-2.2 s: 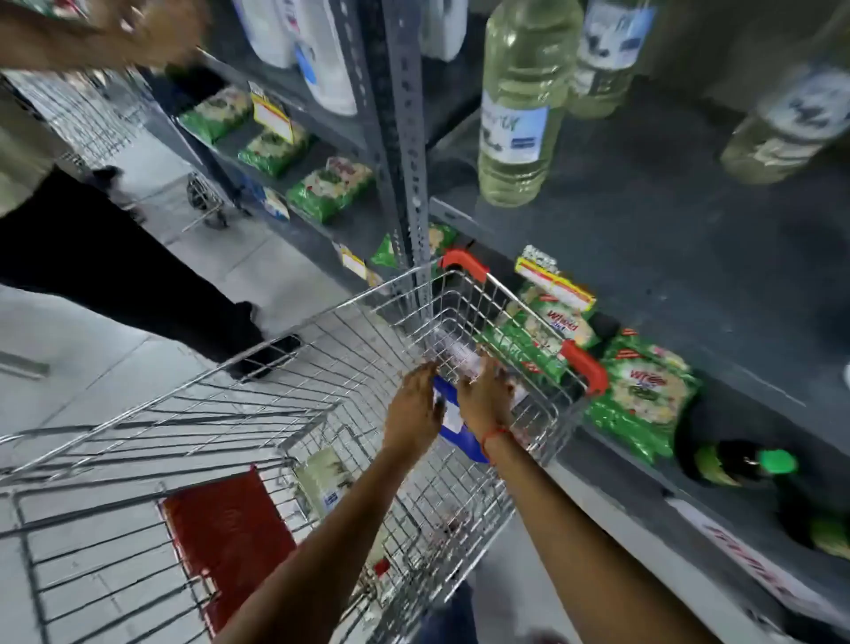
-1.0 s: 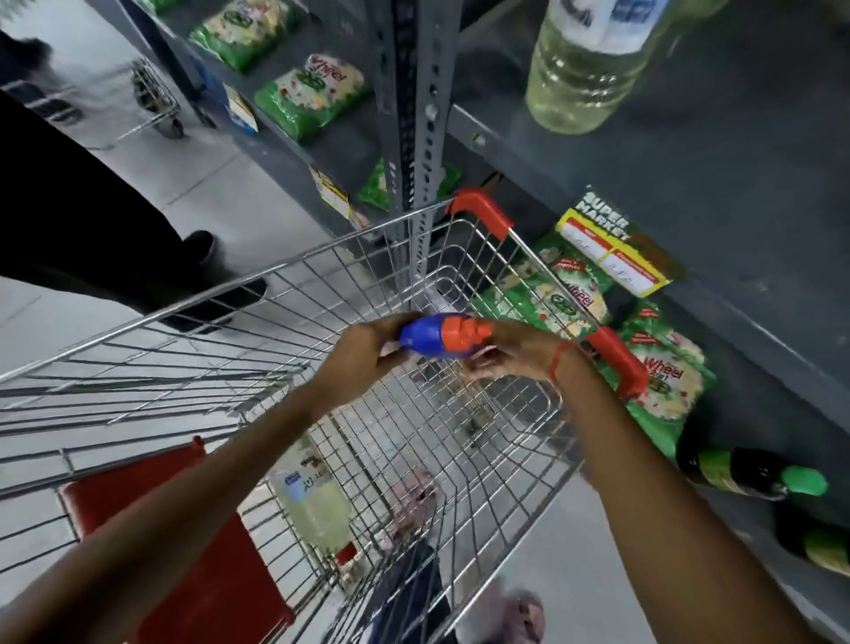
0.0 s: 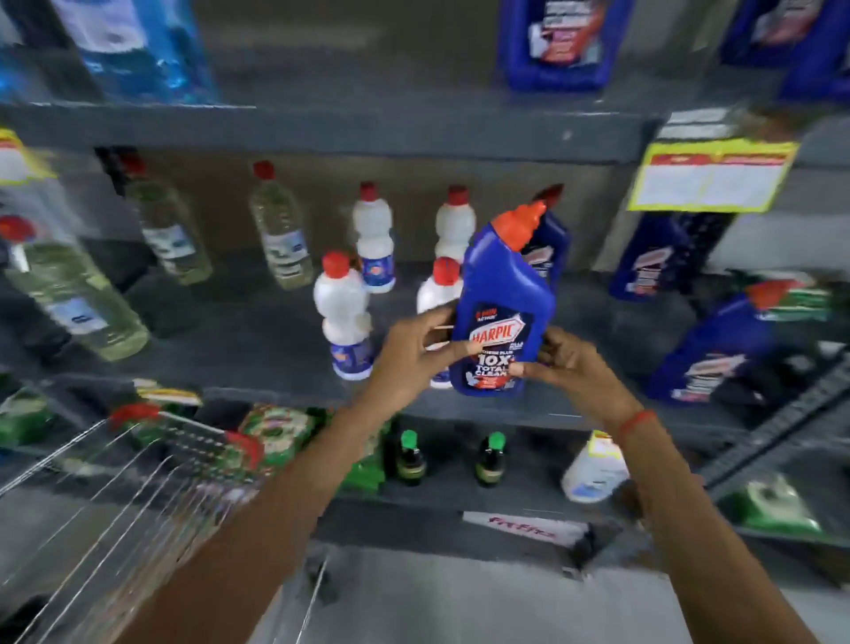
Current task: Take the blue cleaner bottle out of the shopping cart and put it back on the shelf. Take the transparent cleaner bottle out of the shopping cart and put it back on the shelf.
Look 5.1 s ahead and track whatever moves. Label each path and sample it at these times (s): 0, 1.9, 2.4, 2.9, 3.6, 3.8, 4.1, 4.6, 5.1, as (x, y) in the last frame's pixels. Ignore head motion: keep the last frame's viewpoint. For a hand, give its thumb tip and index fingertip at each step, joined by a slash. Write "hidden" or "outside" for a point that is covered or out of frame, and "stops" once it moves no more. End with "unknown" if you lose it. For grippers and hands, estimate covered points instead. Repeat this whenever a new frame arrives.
transparent cleaner bottle with red cap: outside outside outside outside outside (17, 398) (133, 310) (246, 302) (242, 299)
left hand: (471, 349)/(473, 309) outside unknown
right hand: (509, 368)/(506, 335) outside unknown

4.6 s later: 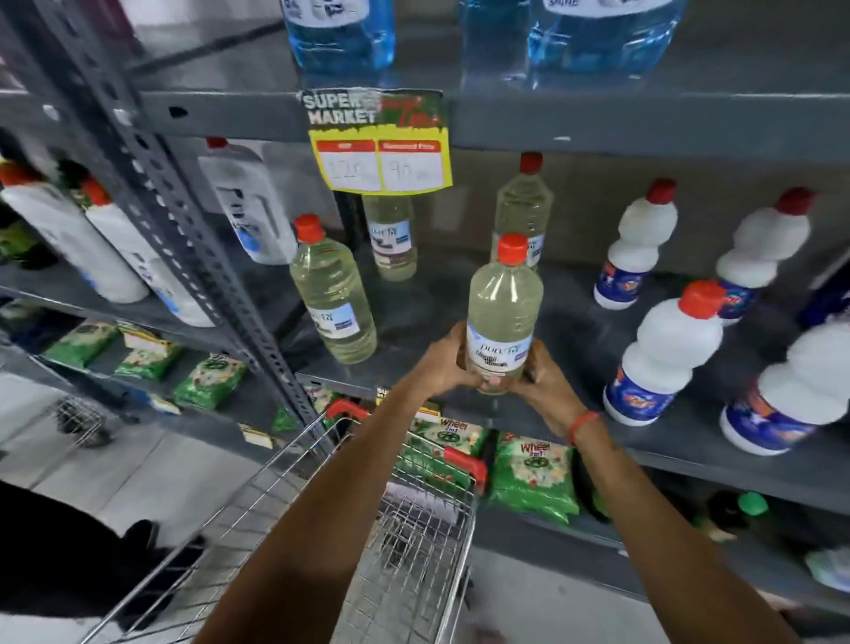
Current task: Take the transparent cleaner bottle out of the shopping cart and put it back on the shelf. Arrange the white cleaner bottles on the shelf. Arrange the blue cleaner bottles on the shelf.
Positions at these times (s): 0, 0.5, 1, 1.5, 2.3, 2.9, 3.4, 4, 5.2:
transparent cleaner bottle with red cap: (502, 316) (502, 314) (504, 314) (503, 316) (513, 329) (496, 325) stops
white cleaner bottle with red cap: (664, 355) (664, 355) (664, 355) (664, 355) (664, 355) (664, 355) (639, 351) (631, 347) (684, 359)
left hand: (485, 386)/(475, 325) (472, 383)/(447, 314) (375, 356)/(323, 328) (370, 355)/(330, 328) (379, 369)/(339, 342) (652, 413)/(577, 353) (665, 418)/(613, 378) (660, 415)/(604, 370) outside
right hand: (488, 390)/(507, 337) (487, 387)/(528, 331) (472, 383)/(506, 353) (469, 384)/(508, 349) (476, 400)/(520, 361) (708, 419)/(741, 393) (736, 441)/(789, 413) (739, 446)/(792, 414) outside

